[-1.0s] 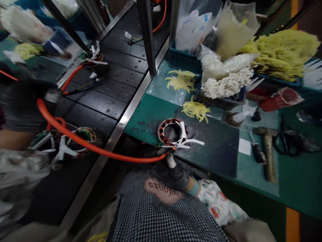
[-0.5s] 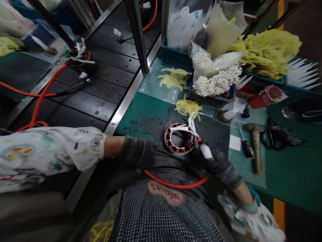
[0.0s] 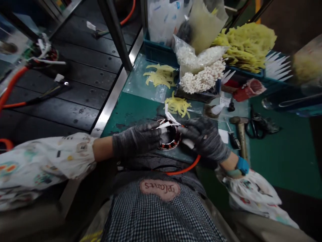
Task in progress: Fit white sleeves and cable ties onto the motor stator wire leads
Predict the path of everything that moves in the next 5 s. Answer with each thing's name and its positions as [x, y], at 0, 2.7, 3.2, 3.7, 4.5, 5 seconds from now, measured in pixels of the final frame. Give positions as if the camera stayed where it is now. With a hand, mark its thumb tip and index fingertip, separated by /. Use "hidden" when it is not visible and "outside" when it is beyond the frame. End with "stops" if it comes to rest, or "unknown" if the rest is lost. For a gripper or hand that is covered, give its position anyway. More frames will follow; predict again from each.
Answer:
motor stator with orange cable and white-sleeved leads: [168, 136] [171, 133] [169, 133] [166, 133] [154, 134] [156, 135]
left hand: [154, 141]/[163, 141] [155, 149]/[166, 142] [154, 147]/[163, 143] [157, 147]/[164, 142] [171, 128]/[172, 123] [173, 139]/[176, 121]
right hand: [180, 136]/[177, 128] [144, 109]/[147, 109] [255, 114]/[250, 103] [184, 136]/[169, 133] [189, 136]/[185, 131] [181, 143]/[180, 141]

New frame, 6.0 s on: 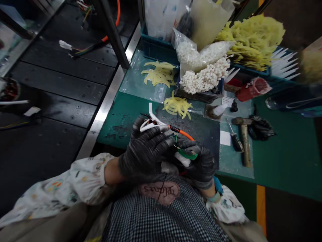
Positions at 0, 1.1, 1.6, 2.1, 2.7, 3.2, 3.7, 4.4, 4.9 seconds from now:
motor stator with orange cable and white-sleeved leads: [153, 136] [148, 136] [150, 136] [149, 136] [149, 135] [152, 136] [148, 135] [148, 145] [151, 147]
green curved circuit board: [186, 152] hidden [177, 126] [176, 129] [174, 133] [180, 129] [143, 139] hidden hidden
thin dark lacing needle: [163, 187] hidden [194, 162] hidden hidden hidden [148, 182] hidden hidden
left hand: [176, 163]/[176, 141] [177, 96]/[169, 97] [154, 106]/[152, 104] [164, 91]/[165, 86] [150, 69]/[147, 69] [151, 151]/[158, 145] [138, 160]/[142, 157] [142, 155]/[150, 134] [144, 167]/[145, 137]
right hand: [178, 153]/[183, 155] [146, 150]/[148, 144] [178, 129]/[172, 117] unknown

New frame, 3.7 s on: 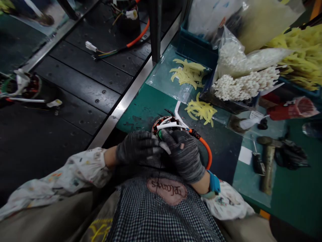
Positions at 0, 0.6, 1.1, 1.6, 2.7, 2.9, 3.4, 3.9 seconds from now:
motor stator with orange cable and white-sleeved leads: [166, 132] [166, 142] [167, 145] [169, 147] [182, 146] [185, 146] [187, 142] [176, 130]
left hand: [152, 154]/[157, 152] [158, 150]/[175, 132] [157, 163]/[167, 134] [163, 161]/[173, 137] [179, 159]/[188, 142] [190, 170]/[198, 145] [181, 149]/[193, 129] [175, 143]/[181, 143]
right hand: [162, 142]/[158, 133] [161, 156]/[154, 152] [152, 163]/[151, 156] [173, 163]/[167, 158] [189, 160]/[186, 153] [187, 159]/[184, 153] [186, 149]/[180, 140] [191, 132]/[185, 129]

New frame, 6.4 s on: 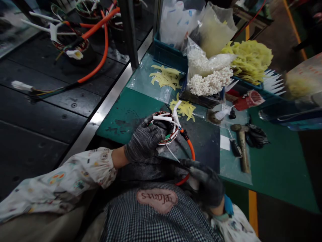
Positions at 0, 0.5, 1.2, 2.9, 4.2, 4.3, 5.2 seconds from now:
green curved circuit board: [168, 136] hidden hidden [163, 138] [166, 130] [166, 131] hidden
white tie cord: [173, 153] [162, 148] [165, 146] [176, 129] hidden hidden hidden
white tie cord: hidden hidden hidden hidden [169, 150] [166, 153] [161, 143]
left hand: [165, 143]/[164, 139] [167, 142]/[170, 138] [167, 142]/[170, 137] [155, 144]/[154, 140] [160, 141]/[159, 134] [160, 141]/[159, 135] [159, 141]/[160, 137]
right hand: [183, 174]/[175, 166] [165, 129]/[162, 129] [165, 145]/[161, 144] unknown

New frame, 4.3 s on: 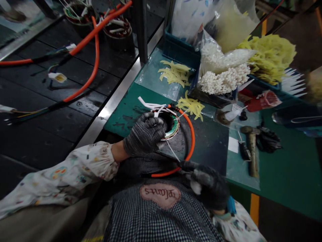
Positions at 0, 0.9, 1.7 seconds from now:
white tie cord: [173, 151] [168, 140] [167, 135]
right hand: [188, 170]/[175, 165] [169, 130]/[167, 128] [167, 142]/[165, 143]

